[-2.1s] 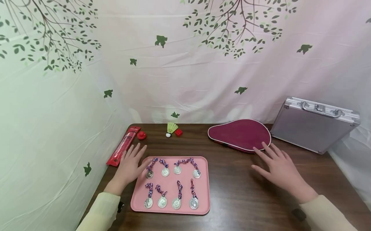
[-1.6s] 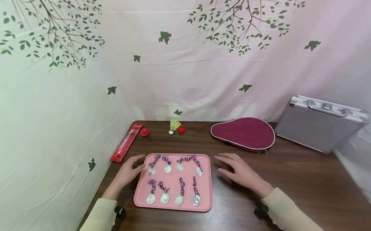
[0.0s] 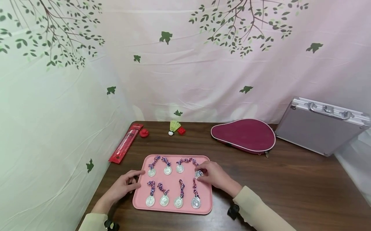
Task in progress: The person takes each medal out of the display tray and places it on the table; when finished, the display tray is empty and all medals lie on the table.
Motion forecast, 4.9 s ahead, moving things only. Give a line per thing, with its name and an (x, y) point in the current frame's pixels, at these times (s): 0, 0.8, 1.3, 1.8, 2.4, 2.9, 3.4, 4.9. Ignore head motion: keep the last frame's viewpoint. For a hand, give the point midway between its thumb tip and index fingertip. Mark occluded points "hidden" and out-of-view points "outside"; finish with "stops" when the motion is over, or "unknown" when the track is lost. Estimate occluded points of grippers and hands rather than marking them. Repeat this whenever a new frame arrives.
silver medal with striped ribbon: (199, 173) (224, 165) stops
silver medal with striped ribbon: (196, 201) (196, 201) (196, 201) (196, 201) (196, 202) (195, 204) (198, 200) (241, 170)
right hand: (199, 177) (227, 166) (227, 167) (209, 184) (196, 207) (195, 208) (199, 205) (242, 172)

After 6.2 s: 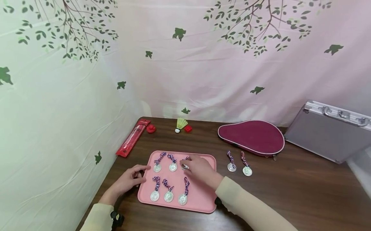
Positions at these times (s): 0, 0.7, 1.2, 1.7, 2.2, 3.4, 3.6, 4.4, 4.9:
silver medal with striped ribbon: (185, 166) (184, 167) (185, 168) (188, 170) (211, 172) (265, 174) stops
right hand: (184, 168) (185, 170) (185, 171) (188, 172) (212, 175) (266, 176) (264, 175) (212, 189) (187, 204)

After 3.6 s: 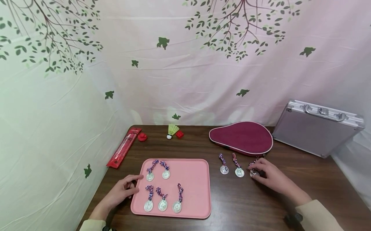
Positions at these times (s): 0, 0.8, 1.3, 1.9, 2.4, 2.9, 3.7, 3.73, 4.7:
silver medal with striped ribbon: (177, 206) (177, 206) (177, 206) (177, 207) (178, 208) (182, 206) (202, 197) (204, 196) (273, 176)
right hand: (254, 175) (203, 193) (180, 210) (178, 212) (177, 212) (182, 213) (204, 202) (206, 200) (275, 179)

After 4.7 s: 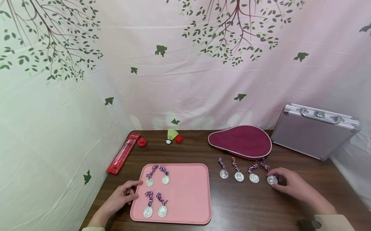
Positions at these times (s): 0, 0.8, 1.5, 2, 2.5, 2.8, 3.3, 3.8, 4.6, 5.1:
silver medal with striped ribbon: (165, 179) (165, 179) (165, 179) (163, 179) (163, 179) (164, 179) (169, 183) (195, 187) (225, 199) (226, 201)
right hand: (274, 182) (247, 174) (179, 185) (162, 183) (162, 183) (162, 183) (169, 186) (195, 190) (227, 202) (225, 202)

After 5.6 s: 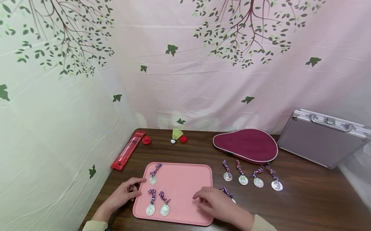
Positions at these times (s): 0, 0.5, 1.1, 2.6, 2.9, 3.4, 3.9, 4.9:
silver medal with striped ribbon: (165, 210) (165, 210) (164, 211) (190, 205) (214, 200) (245, 203) (247, 204) (248, 204)
right hand: (199, 205) (167, 212) (163, 215) (190, 209) (216, 204) (247, 206) (249, 207) (182, 207)

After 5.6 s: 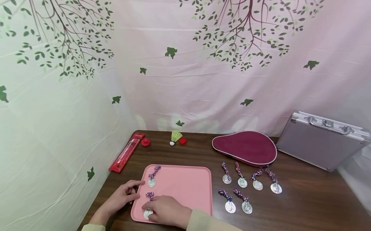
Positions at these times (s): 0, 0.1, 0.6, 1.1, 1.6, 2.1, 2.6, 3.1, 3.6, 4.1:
silver medal with striped ribbon: (148, 213) (148, 214) (147, 214) (150, 213) (156, 211) (185, 206) (224, 203) (260, 205) (266, 208) (266, 210)
right hand: (147, 216) (146, 217) (146, 219) (149, 219) (156, 216) (183, 212) (224, 207) (260, 209) (265, 212) (253, 198)

